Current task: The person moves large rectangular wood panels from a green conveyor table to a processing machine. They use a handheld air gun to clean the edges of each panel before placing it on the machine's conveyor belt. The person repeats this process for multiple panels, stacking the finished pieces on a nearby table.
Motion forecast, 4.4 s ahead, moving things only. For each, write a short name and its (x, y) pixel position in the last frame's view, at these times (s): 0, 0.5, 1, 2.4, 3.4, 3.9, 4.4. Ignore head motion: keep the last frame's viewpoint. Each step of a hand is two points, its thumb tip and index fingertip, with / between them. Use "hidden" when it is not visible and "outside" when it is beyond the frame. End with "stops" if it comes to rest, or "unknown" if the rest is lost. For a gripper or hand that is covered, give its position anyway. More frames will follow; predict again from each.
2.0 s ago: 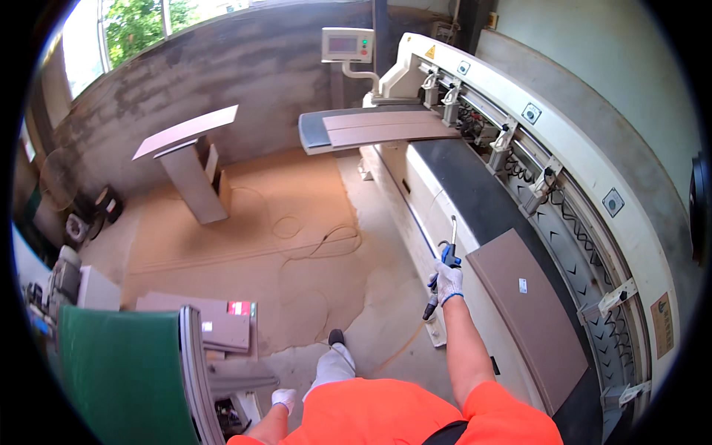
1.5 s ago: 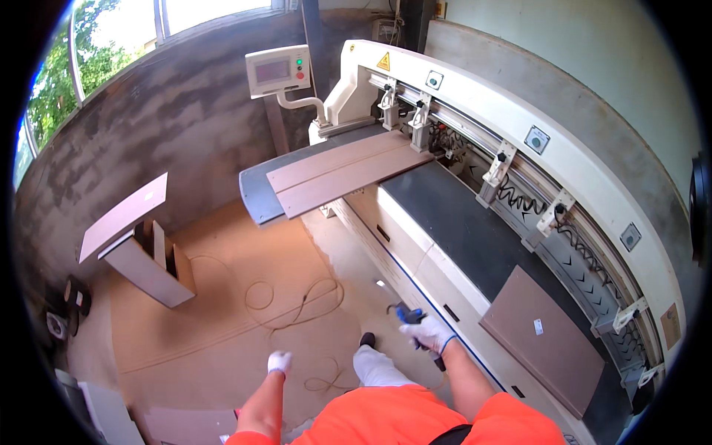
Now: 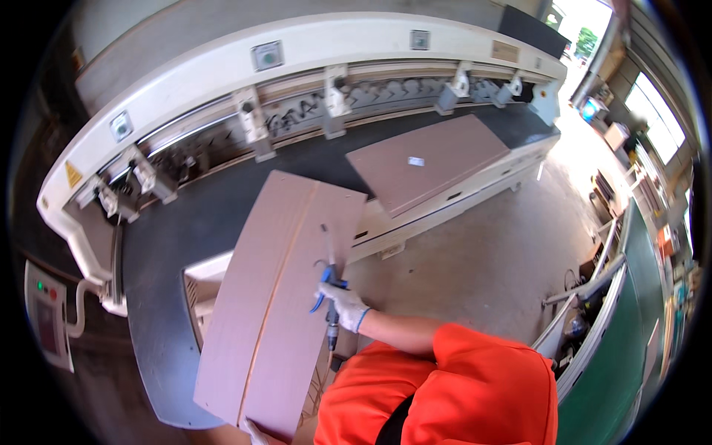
blue and black air gun with hose: (332, 279) (456, 184) (471, 164) (246, 434) outside (210, 401) (174, 293)
long brown wood panel with groove: (283, 295) (410, 178) (434, 153) hidden hidden hidden (423, 155)
long brown wood panel with white label: hidden hidden hidden hidden hidden outside (183, 403)
left hand: (246, 408)/(254, 405) (332, 241)/(331, 248) (384, 217)/(378, 222) outside outside outside outside
right hand: (324, 284)/(322, 289) (449, 185)/(450, 189) (463, 162)/(465, 166) (258, 442)/(257, 438) outside (213, 409)/(217, 405) (177, 309)/(188, 308)

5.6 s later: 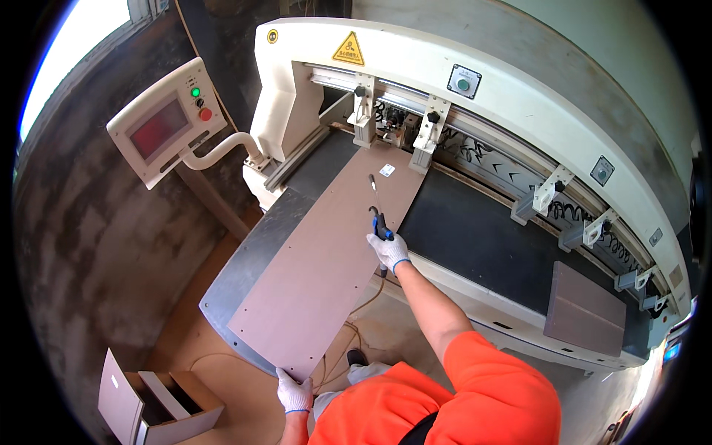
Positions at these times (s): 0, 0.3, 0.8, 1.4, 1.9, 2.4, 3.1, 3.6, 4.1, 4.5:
blue and black air gun with hose: (380, 227) (434, 192) (451, 144) (436, 355) (557, 358) (581, 340) (589, 355) (513, 326) (414, 388) (416, 397)
left hand: (310, 379)/(283, 369) (309, 380)/(281, 369) (309, 378)/(283, 368) (339, 436)/(326, 429) (382, 404)/(374, 398) (510, 346)/(500, 333) (521, 348)/(513, 333) (367, 423)/(358, 424) outside (468, 428)/(470, 428)
right hand: (375, 235)/(382, 240) (420, 195)/(430, 197) (440, 162)/(448, 160) (433, 361)/(435, 367) (557, 352)/(550, 356) (583, 336)/(580, 337) (595, 351)/(590, 350) (511, 334)/(511, 335) (420, 395)/(423, 389) (425, 398)/(426, 394)

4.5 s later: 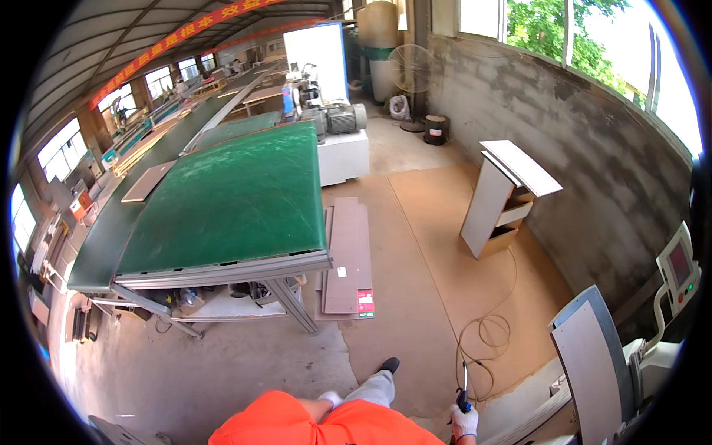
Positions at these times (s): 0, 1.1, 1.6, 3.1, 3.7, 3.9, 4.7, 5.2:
blue and black air gun with hose: (463, 402) (418, 385) (503, 418) outside outside outside hidden hidden
long brown wood panel with white label: (589, 373) (589, 373) (589, 373) (565, 402) outside outside hidden hidden
left hand: (350, 404)/(339, 402) (281, 371)/(277, 370) (362, 351)/(359, 351) (557, 313)/(557, 316) (556, 444)/(573, 444) outside (564, 424)/(581, 421) (560, 400)/(577, 400)
right hand: (454, 407)/(456, 410) (407, 383)/(409, 389) (498, 414)/(492, 422) outside outside outside unknown

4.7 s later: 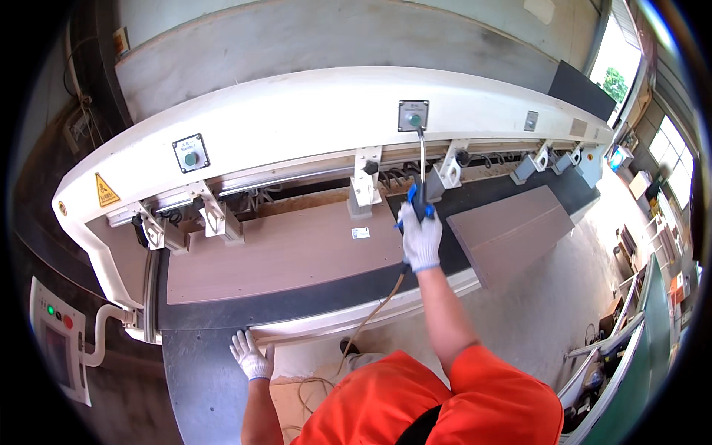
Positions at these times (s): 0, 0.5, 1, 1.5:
blue and black air gun with hose: (418, 200) (433, 177) (414, 296) (527, 280)
left hand: (270, 347)/(245, 333) (277, 384)/(252, 371) (334, 430)/(314, 428) (424, 442)/(413, 444)
right hand: (403, 209)/(405, 210) (430, 192)/(438, 191) (419, 305)/(419, 301) (516, 284)/(517, 294)

